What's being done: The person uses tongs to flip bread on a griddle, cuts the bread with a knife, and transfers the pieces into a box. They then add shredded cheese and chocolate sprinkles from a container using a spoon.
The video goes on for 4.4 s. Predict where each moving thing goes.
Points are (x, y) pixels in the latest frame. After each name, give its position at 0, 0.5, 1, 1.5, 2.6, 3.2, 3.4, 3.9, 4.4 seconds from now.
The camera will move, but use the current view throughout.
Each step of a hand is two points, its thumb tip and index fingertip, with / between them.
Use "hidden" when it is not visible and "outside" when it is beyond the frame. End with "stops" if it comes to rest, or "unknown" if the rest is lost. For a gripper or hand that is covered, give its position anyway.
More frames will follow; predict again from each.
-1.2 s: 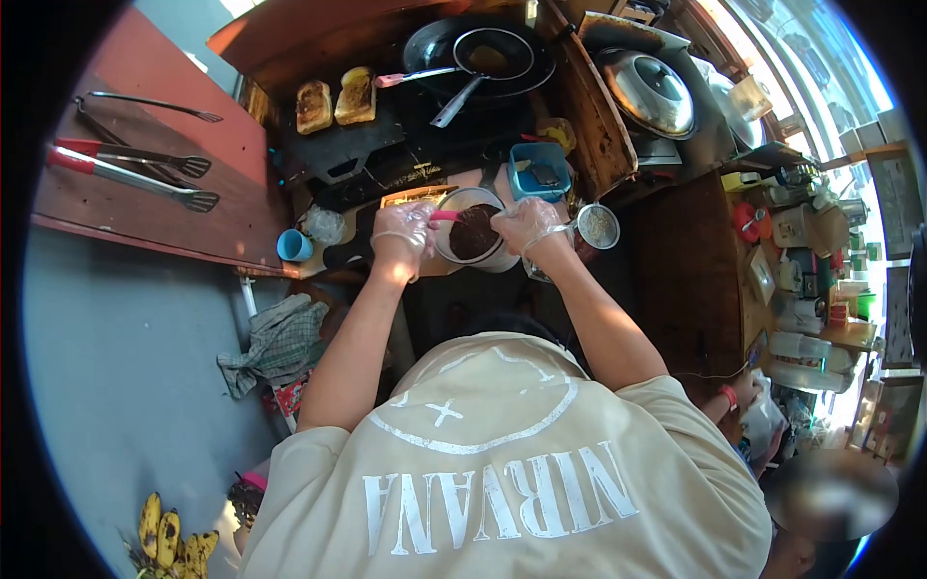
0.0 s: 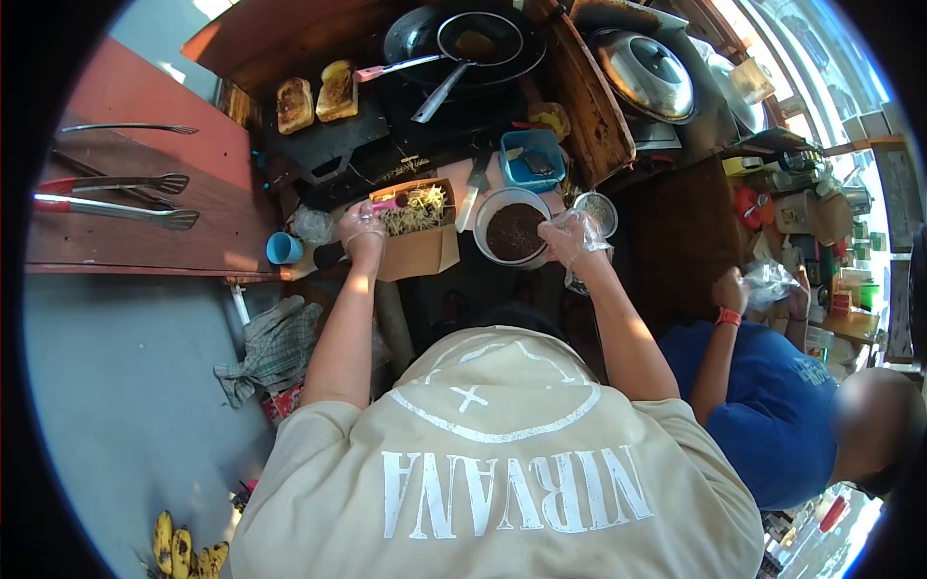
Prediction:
clear plastic tub of chocolate sprinkles: (514, 229) (501, 233) (487, 224) (476, 218) (489, 216) (660, 151) (788, 144) (807, 216) (790, 205)
pink plastic spoon: (385, 206) (372, 206) (420, 206) (440, 205) (363, 199) (652, 145) (796, 135) (811, 208) (794, 199)
left hand: (366, 207)/(370, 205) (353, 206)/(354, 205) (394, 201)/(400, 204) (419, 196)/(423, 198) (342, 203)/(344, 201) (486, 178)/(476, 171) (513, 183)/(505, 179) (598, 171)/(595, 166) (611, 179)/(608, 171)
right hand: (544, 230)/(549, 239) (529, 231)/(535, 242) (515, 224)/(524, 236) (500, 214)/(513, 221) (516, 215)/(528, 229) (705, 173)/(696, 181) (818, 183)/(809, 182) (807, 227)/(810, 235) (796, 215)/(792, 217)

